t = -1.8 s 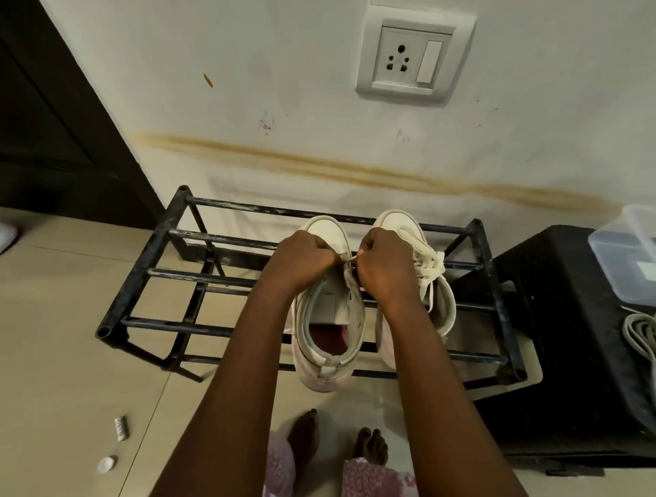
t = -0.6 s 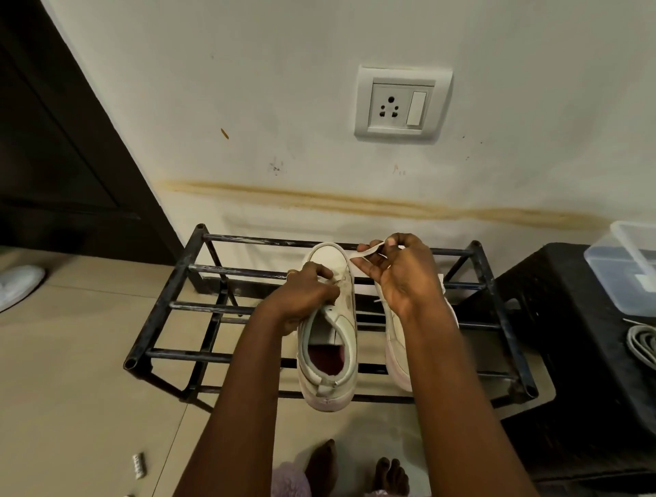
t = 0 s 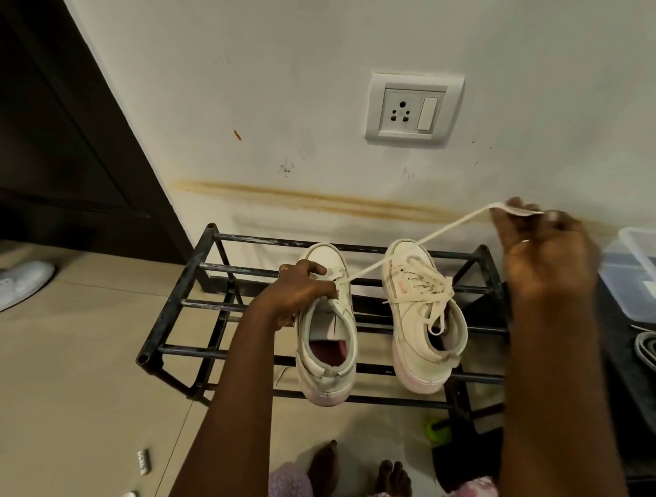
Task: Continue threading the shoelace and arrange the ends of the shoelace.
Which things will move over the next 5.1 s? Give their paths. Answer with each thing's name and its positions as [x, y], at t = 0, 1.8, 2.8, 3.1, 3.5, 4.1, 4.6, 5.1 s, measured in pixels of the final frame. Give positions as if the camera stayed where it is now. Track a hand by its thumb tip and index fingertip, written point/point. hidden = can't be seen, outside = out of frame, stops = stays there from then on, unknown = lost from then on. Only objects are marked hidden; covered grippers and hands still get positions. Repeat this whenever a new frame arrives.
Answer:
white shoelace: [430, 238] [388, 292] [329, 282] [308, 278] [301, 266] [332, 242] [381, 230] [378, 235]
left hand: [339, 292]/[328, 273] [308, 246]/[324, 271] [305, 282]/[307, 286] [305, 261]/[308, 267] [302, 249]/[310, 245] [310, 250]/[318, 257] [284, 268]/[293, 274] [365, 227]/[375, 221]
right hand: [521, 211]/[536, 207] [452, 239]/[450, 233] [361, 277]/[350, 277] [319, 274]/[321, 259] [310, 259]/[309, 246] [352, 214]/[352, 205] [479, 182]/[484, 175] [359, 203]/[365, 194]

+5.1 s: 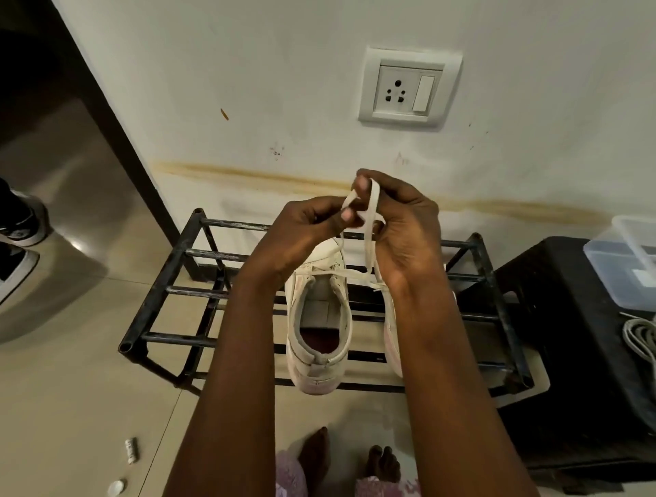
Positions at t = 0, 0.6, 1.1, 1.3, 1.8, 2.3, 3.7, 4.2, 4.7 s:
white shoelace: [369, 220] [340, 190] [359, 218] [355, 244] [326, 240] [329, 262] [353, 275] [344, 271] [342, 271]
left hand: [356, 212]/[367, 205] [233, 196]/[243, 214] [217, 232]/[225, 247] [264, 212]/[263, 202] [334, 202]/[343, 199] [320, 256]/[321, 259] [340, 274]/[342, 275] [334, 272]/[333, 273] [330, 274]/[323, 272]
right hand: [350, 186]/[356, 176] [439, 168]/[443, 162] [466, 185]/[466, 181] [391, 201]/[392, 194] [320, 208]/[315, 194] [338, 251]/[343, 258] [369, 286]/[360, 283] [351, 280]/[344, 280] [357, 265]/[352, 270]

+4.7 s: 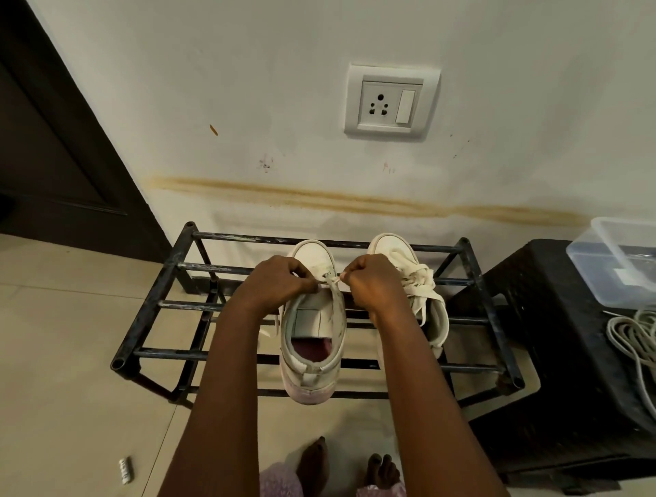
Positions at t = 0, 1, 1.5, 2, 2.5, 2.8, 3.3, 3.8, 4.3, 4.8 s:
white shoelace: [333, 280] [356, 285] [310, 274] [358, 283] [363, 287] [330, 279] [348, 285] [349, 287] [328, 276] [340, 258]
left hand: [321, 283]/[314, 282] [278, 275]/[298, 259] [268, 240]/[274, 236] [285, 265]/[292, 265] [274, 265]/[297, 256] [300, 249]/[311, 269] [301, 247]/[311, 277] [315, 262]/[314, 267] [320, 267]/[330, 266] [347, 243]/[356, 232]
right hand: [348, 273]/[343, 278] [425, 212]/[423, 212] [338, 282]/[332, 280] [430, 261]/[435, 262] [454, 262]/[450, 268] [344, 274]/[338, 269] [386, 268]/[381, 265] [372, 285]/[371, 279] [329, 263]/[333, 284] [344, 215]/[348, 207]

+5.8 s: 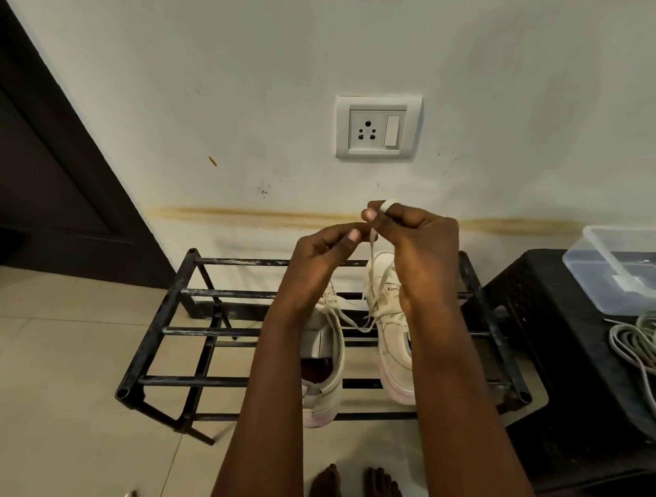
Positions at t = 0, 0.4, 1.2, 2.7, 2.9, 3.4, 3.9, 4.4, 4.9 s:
white sneaker with pink sole: [321, 348] [321, 348] [321, 348] [313, 347] [310, 348] [306, 348] stops
white shoelace: [371, 251] [365, 247] [374, 243] [304, 299] [302, 300] [296, 304] [290, 303] [295, 302] [230, 288]
left hand: [358, 232]/[373, 221] [352, 251]/[358, 258] [373, 246]/[378, 247] [295, 313]/[298, 317] [284, 314]/[286, 324] [281, 315]/[291, 319] [286, 299]/[291, 306] [271, 300]/[277, 300] [116, 272]/[128, 264]
right hand: [365, 212]/[370, 201] [365, 212]/[369, 200] [366, 218]/[372, 209] [308, 291]/[299, 291] [310, 299]/[301, 298] [311, 297]/[303, 298] [302, 295]/[298, 293] [324, 315]/[318, 284] [337, 315]/[348, 298]

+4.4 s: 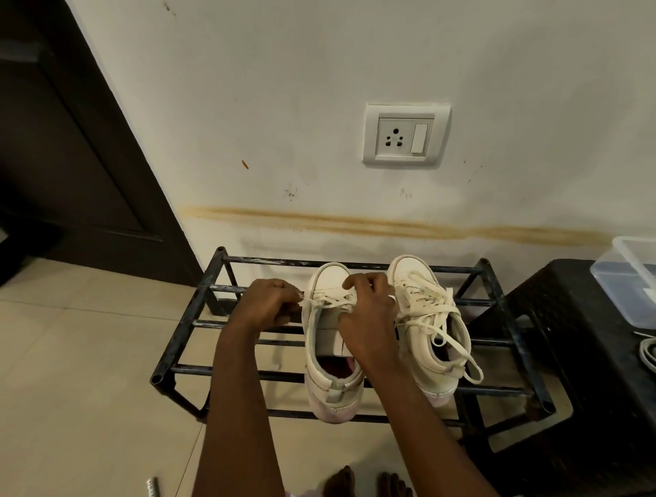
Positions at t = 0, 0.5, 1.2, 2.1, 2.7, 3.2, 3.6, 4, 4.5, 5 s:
white sneaker with pink sole: [330, 342] [331, 344] [328, 344] [330, 347] [330, 349] [330, 352] [329, 353] [330, 352] [329, 352] [350, 356]
white shoelace: [320, 300] [260, 285] [332, 302] [260, 292] [330, 305] [287, 294] [328, 303] [331, 303] [334, 303] [338, 305]
left hand: [297, 297]/[303, 297] [158, 265]/[169, 257] [318, 302]/[322, 295] [173, 277]/[169, 267] [311, 308]/[320, 308] [243, 281]/[260, 277] [316, 302]/[315, 297] [313, 306]/[313, 309] [312, 306]/[308, 318] [310, 311]/[308, 320]
right hand: [348, 314]/[343, 284] [361, 315]/[371, 299] [361, 312]/[372, 298] [362, 314]/[376, 300] [364, 315]/[378, 300] [362, 315]/[376, 301] [351, 306]/[353, 283] [352, 308]/[353, 293] [361, 307]/[352, 309] [379, 299]/[367, 297]

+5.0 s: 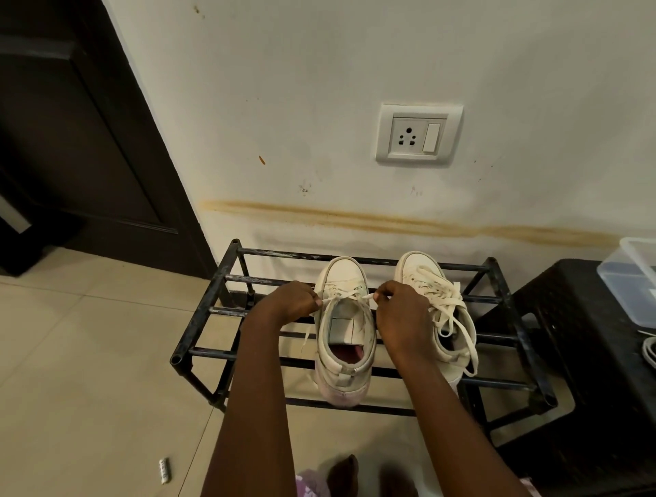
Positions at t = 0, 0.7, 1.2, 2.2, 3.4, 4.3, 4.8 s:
white shoelace: [348, 296] [378, 277] [405, 270] [388, 265] [458, 249] [468, 240] [455, 249]
left hand: [321, 301]/[319, 310] [385, 264]/[389, 255] [391, 297]/[396, 281] [385, 263]/[389, 279] [466, 231]/[472, 231] [473, 249]/[472, 232] [426, 277]/[421, 274]
right hand: [388, 292]/[376, 289] [392, 256]/[395, 242] [445, 227]/[453, 211] [383, 265]/[377, 266] [472, 207]/[474, 198] [471, 212]/[476, 204] [491, 202]/[490, 196]

